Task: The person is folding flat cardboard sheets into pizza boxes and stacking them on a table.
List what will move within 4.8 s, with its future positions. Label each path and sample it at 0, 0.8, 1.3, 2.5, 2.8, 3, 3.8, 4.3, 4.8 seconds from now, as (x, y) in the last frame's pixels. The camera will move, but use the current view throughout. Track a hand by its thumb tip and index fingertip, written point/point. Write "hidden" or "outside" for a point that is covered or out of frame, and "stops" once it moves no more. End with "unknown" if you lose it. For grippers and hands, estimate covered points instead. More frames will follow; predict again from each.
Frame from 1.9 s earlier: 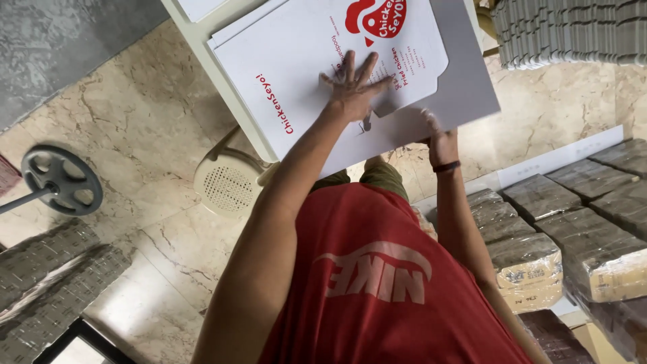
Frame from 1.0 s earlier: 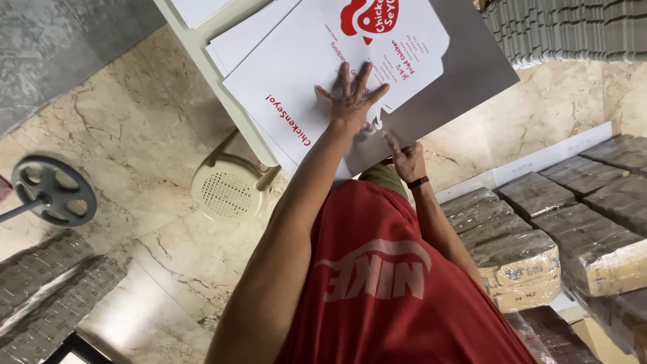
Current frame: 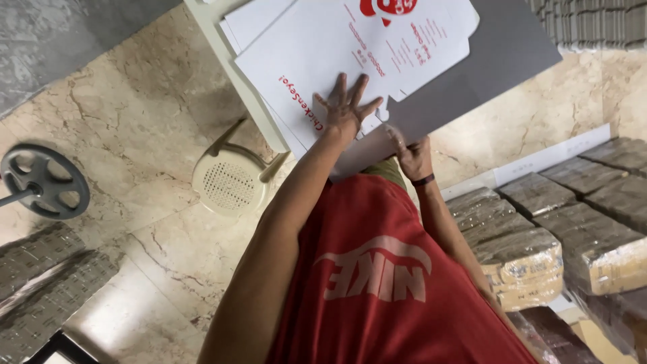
white printed die-cut box blank: (356, 66) (356, 67) (362, 55) (373, 94) (373, 93) (374, 89) (376, 88) (368, 79) (364, 78)
white cardboard offcut frame: (379, 69) (373, 67) (376, 52) (370, 84) (367, 85) (369, 83) (370, 76) (367, 63) (358, 68)
left hand: (352, 118)/(381, 93) (335, 135)/(359, 95) (325, 49)/(306, 13) (378, 165)/(375, 158) (312, 163)/(311, 159) (313, 163)/(312, 159) (326, 161)/(328, 158) (382, 167)/(374, 169) (444, 95)/(450, 40)
right hand: (392, 129)/(390, 128) (365, 146)/(368, 149) (371, 143)/(372, 147) (470, 35)/(493, 10) outside outside (495, 10)/(518, 5) (457, 68)/(460, 69) (450, 31)/(456, 29)

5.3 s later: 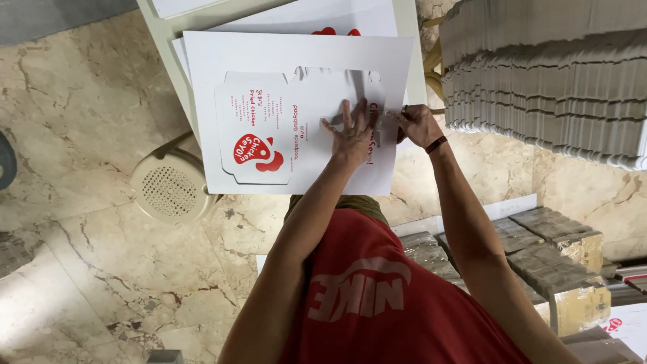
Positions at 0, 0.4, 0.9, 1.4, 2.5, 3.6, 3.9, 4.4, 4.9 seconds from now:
white printed die-cut box blank: (298, 125) (299, 126) (291, 118) (292, 117) (304, 113) (307, 119) (302, 119) (309, 110) (308, 114)
white cardboard offcut frame: (298, 114) (296, 114) (287, 106) (287, 106) (301, 105) stops
left hand: (365, 153)/(377, 114) (361, 151)/(378, 113) (366, 134)/(373, 97) (364, 138)/(372, 101) (377, 164)/(382, 111) (345, 160)/(360, 122) (333, 153)/(360, 117) (324, 176)/(323, 127) (317, 171)/(320, 124)
right hand: (394, 109)/(398, 124) (382, 141)/(387, 145) (374, 118)/(386, 132) (386, 142)/(387, 153) (384, 157)/(378, 168) (367, 163)/(360, 181) (359, 166)/(354, 184) (340, 172)/(334, 180) (325, 172)/(331, 186)

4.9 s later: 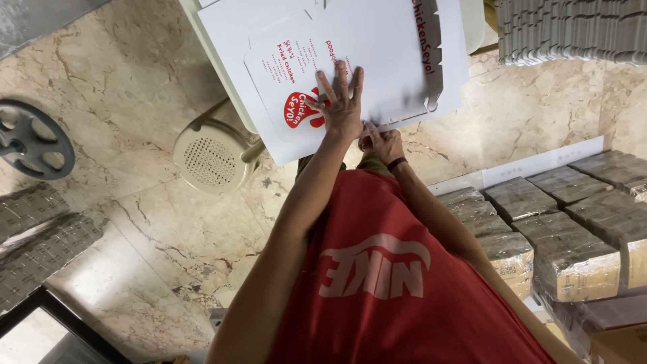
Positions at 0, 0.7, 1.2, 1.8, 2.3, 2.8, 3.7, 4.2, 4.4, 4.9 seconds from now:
white cardboard offcut frame: (334, 56) (338, 58) (341, 49) (339, 53) (341, 52) outside outside outside outside outside
left hand: (357, 123)/(358, 68) (344, 114)/(362, 66) (321, 109)/(301, 82) (283, 127)/(260, 132) (280, 133)/(251, 125) (253, 102)/(214, 94) outside outside outside outside
right hand: (366, 124)/(372, 140) (367, 125)/(359, 136) (395, 139)/(396, 145) (442, 36)/(464, 21) (447, 33)/(463, 16) outside outside outside outside outside

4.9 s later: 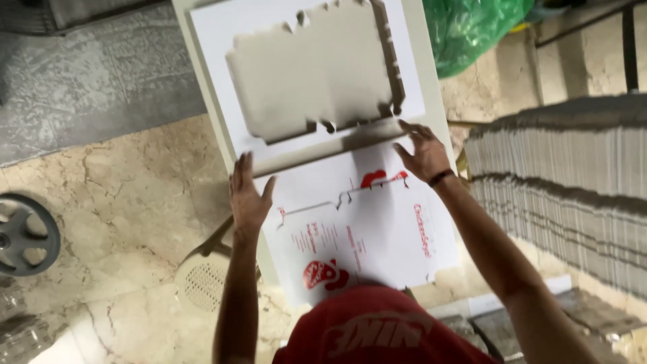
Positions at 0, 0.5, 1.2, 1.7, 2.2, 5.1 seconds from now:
white printed die-cut box blank: (354, 239) (350, 235) (509, 221) outside outside outside
left hand: (277, 178)/(254, 153) (317, 271)/(284, 258) (421, 193)/(416, 167) outside outside unknown
right hand: (395, 149)/(400, 134) (413, 236)/(423, 220) outside outside outside outside

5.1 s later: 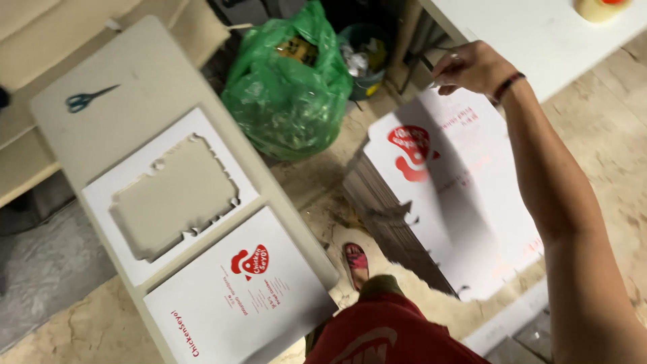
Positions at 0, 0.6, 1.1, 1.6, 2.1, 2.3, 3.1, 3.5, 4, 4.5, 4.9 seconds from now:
white printed cardboard sheet: (241, 298) (241, 298) (241, 298) (241, 298) (267, 279) (269, 280) (266, 282) (267, 282) (260, 281) (255, 286) (264, 294)
right hand: (437, 80)/(436, 76) outside (346, 127)/(353, 121) (344, 281)/(342, 284) (329, 323)/(349, 308) (363, 363)/(382, 357) outside (322, 353)/(338, 344) (314, 315)/(340, 308) (310, 310)/(335, 304) (314, 313)/(324, 309)

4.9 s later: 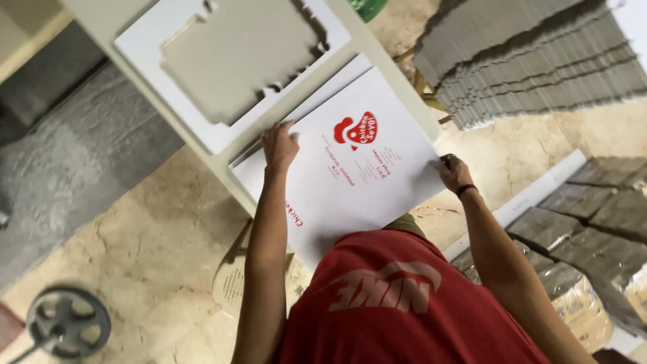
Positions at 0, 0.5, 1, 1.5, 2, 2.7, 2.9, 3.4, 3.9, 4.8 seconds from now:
white printed cardboard sheet: (342, 167) (334, 180) (337, 171) (339, 174) (341, 180) (342, 171) (339, 174) (340, 171) (337, 165) (354, 172)
left hand: (294, 134)/(291, 123) (240, 174)/(237, 169) (337, 167)/(310, 147) (395, 156)/(368, 122) (392, 158)/(377, 118) (372, 155)/(363, 121) (370, 166)/(351, 127) (367, 165)/(350, 127) (354, 174)/(363, 145) (384, 199)/(383, 153)
right hand: (431, 161)/(436, 159) (417, 181)/(418, 184) (420, 175)/(425, 173) (423, 161)/(422, 161) (372, 102)/(383, 112) (366, 88)/(368, 92) (349, 101)/(361, 116) (367, 90)/(374, 91) (437, 177)/(436, 195) (420, 205)/(416, 206)

